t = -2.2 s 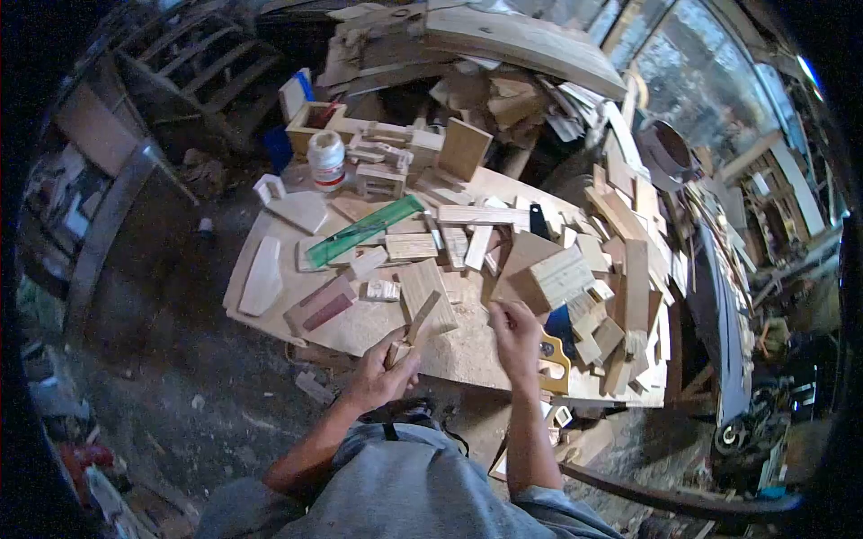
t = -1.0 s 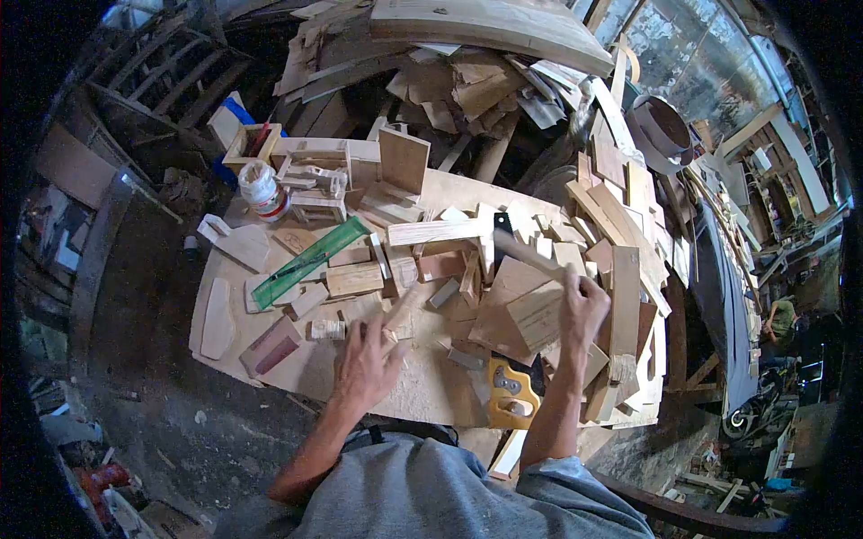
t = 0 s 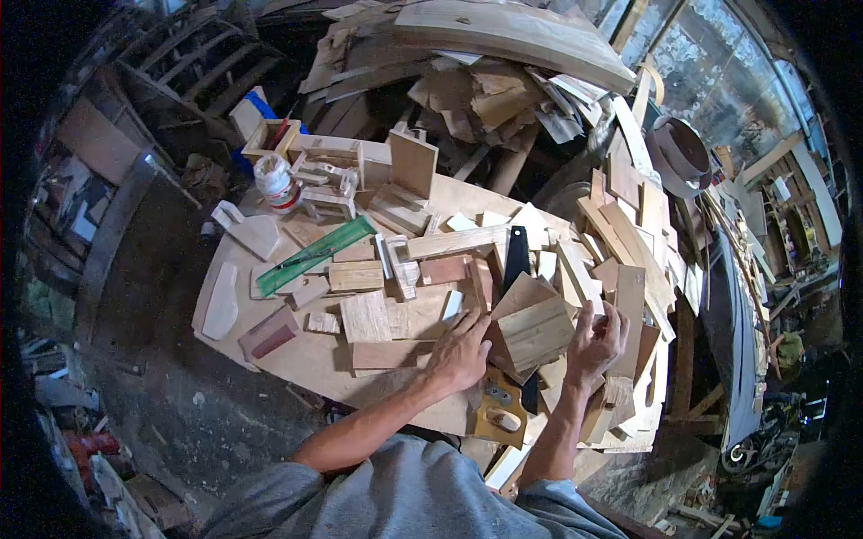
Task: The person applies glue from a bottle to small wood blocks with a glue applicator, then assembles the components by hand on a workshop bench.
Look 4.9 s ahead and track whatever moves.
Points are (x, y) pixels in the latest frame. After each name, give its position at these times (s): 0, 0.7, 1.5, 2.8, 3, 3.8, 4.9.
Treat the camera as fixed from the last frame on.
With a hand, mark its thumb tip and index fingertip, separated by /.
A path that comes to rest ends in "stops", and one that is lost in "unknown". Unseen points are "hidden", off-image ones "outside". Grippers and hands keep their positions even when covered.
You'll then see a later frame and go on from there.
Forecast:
wide rectangular wood block: (365, 318) (353, 342) (363, 339) (363, 339) (370, 342) (380, 350) (380, 350)
short yellowish wood block: (356, 275) (356, 275) (352, 276) (344, 253) stops
flat wooden slat: (577, 276) (490, 290) stops
small brown wood block: (309, 291) (309, 291) hidden (326, 297) (330, 298) (343, 303) (343, 303)
tiny wood piece: hidden hidden hidden (397, 295) (405, 302) (419, 321) (208, 404)
left hand: (485, 344)/(484, 316) (349, 336)/(337, 319) (316, 299)/(315, 274) (305, 293)/(301, 268) (335, 301)/(336, 277) (306, 289)/(303, 284) (200, 403)/(203, 399)
right hand: (589, 306)/(603, 305) (535, 327)/(538, 314) (380, 282)/(372, 265) (392, 298)/(391, 299) (400, 303)/(399, 300) (413, 324)/(411, 318) (211, 407)/(218, 403)

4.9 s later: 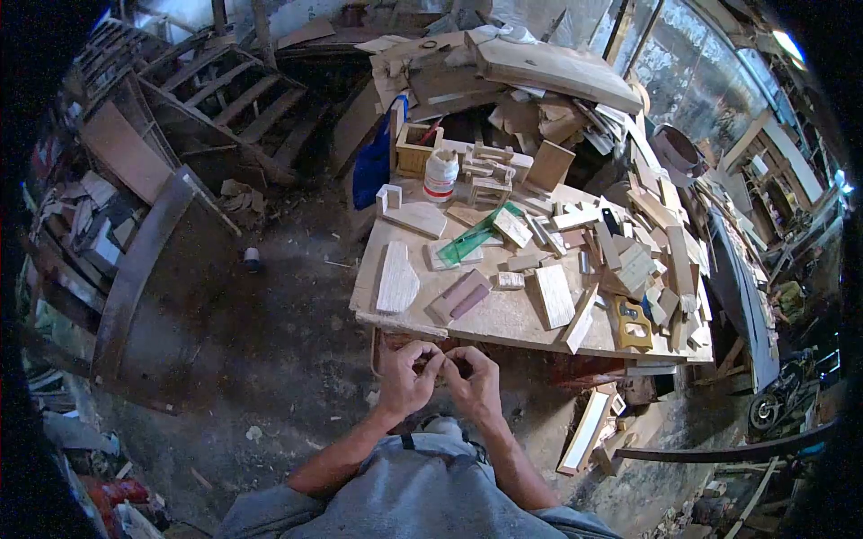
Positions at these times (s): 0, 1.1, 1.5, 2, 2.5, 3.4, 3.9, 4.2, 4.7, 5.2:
tiny wood piece: (442, 357) (413, 269) (413, 277) (470, 291) (415, 261) (394, 244) (362, 244) (373, 203) (375, 200) (373, 195)
left hand: (441, 354)/(438, 352) (413, 269)/(416, 271) (393, 250)/(396, 258) (423, 268)/(423, 272) (417, 270)/(422, 273) (378, 228)/(388, 191) (375, 221)/(388, 194) (375, 214)/(389, 194) stops
right hand: (446, 360)/(449, 356) (420, 275)/(413, 278) (422, 282)/(418, 284) (468, 299)/(477, 299) (418, 270)/(424, 259) (396, 256)/(405, 247) (364, 252)/(375, 250) (379, 213)/(391, 211) (379, 211)/(387, 213) (378, 205)/(384, 209)

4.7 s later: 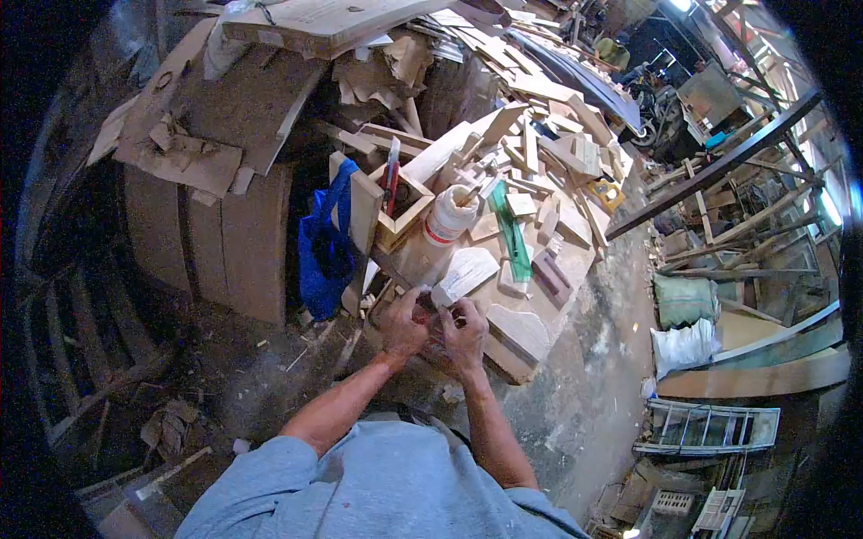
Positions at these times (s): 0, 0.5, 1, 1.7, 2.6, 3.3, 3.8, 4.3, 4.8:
tiny wood piece: (444, 307) (440, 306) (440, 306) (440, 304) (443, 299) (440, 293) stops
left hand: (428, 312)/(425, 287) (432, 310)/(426, 286) (420, 312)/(426, 287) (423, 311)/(425, 286) (427, 305)/(433, 281) (417, 307)/(428, 283) (428, 305)/(439, 280) (429, 306)/(440, 285) (423, 306)/(440, 272)
right hand: (446, 309)/(454, 302) (446, 307)/(453, 303) (444, 307)/(451, 304) (441, 311)/(452, 304) (443, 316)/(454, 306) (428, 309)/(475, 279) (439, 300)/(463, 272) (441, 298)/(461, 271) (441, 304)/(477, 270)

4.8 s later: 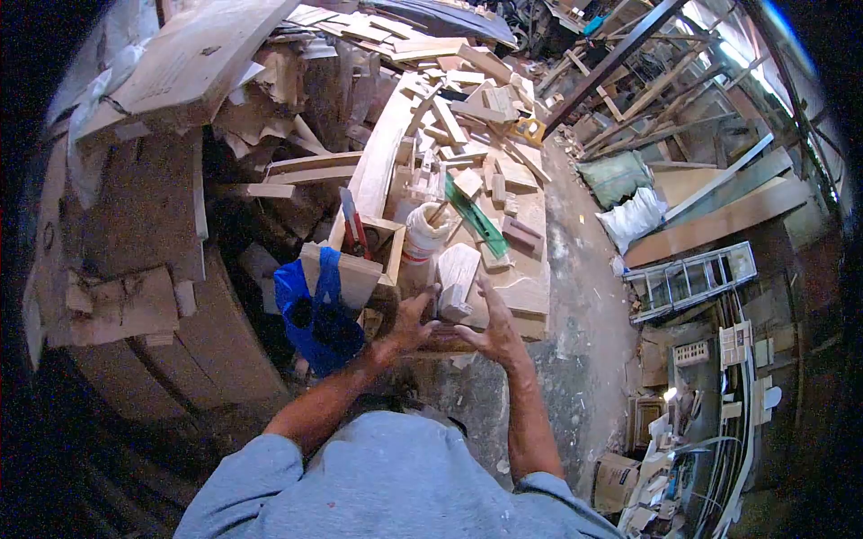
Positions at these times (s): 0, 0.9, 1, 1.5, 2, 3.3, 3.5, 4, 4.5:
curved wooden panel: (522, 295) (522, 295) (522, 295) (522, 295) (512, 297) (487, 298) stops
left hand: (435, 324)/(435, 288) (434, 314)/(445, 286) (434, 314)/(446, 286) (430, 314)/(448, 283) (438, 334)/(424, 299) (434, 232)/(420, 207) (434, 233)/(421, 206) (446, 234)/(431, 208) (442, 236)/(432, 202)
right hand: (462, 322)/(479, 278) (462, 322)/(462, 305) (462, 322)/(461, 304) (460, 326)/(462, 301) (526, 321)/(539, 289) (438, 219)/(435, 213) (441, 207)/(439, 203) (436, 213)/(435, 210) (522, 209)/(515, 198)

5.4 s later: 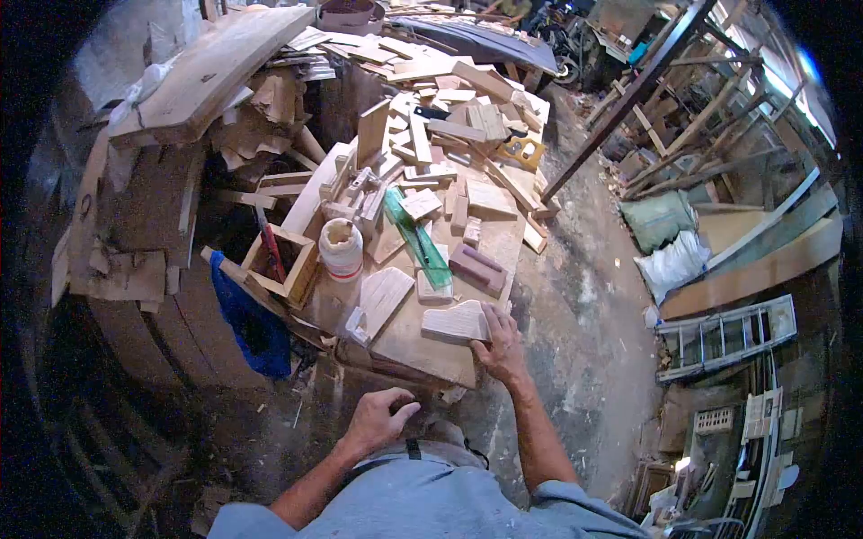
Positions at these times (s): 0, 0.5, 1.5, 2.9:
curved wooden panel: (456, 322) (478, 308) (504, 302) (504, 302)
small pale wooden bar: hidden hidden (446, 306) (403, 283)
left hand: (416, 408)/(409, 400) (455, 314)/(436, 301) (428, 312)/(434, 309) (409, 298)/(393, 295)
right hand: (475, 344)/(487, 305) (496, 323)/(495, 279) (458, 302)/(440, 280) (412, 280)/(390, 261)

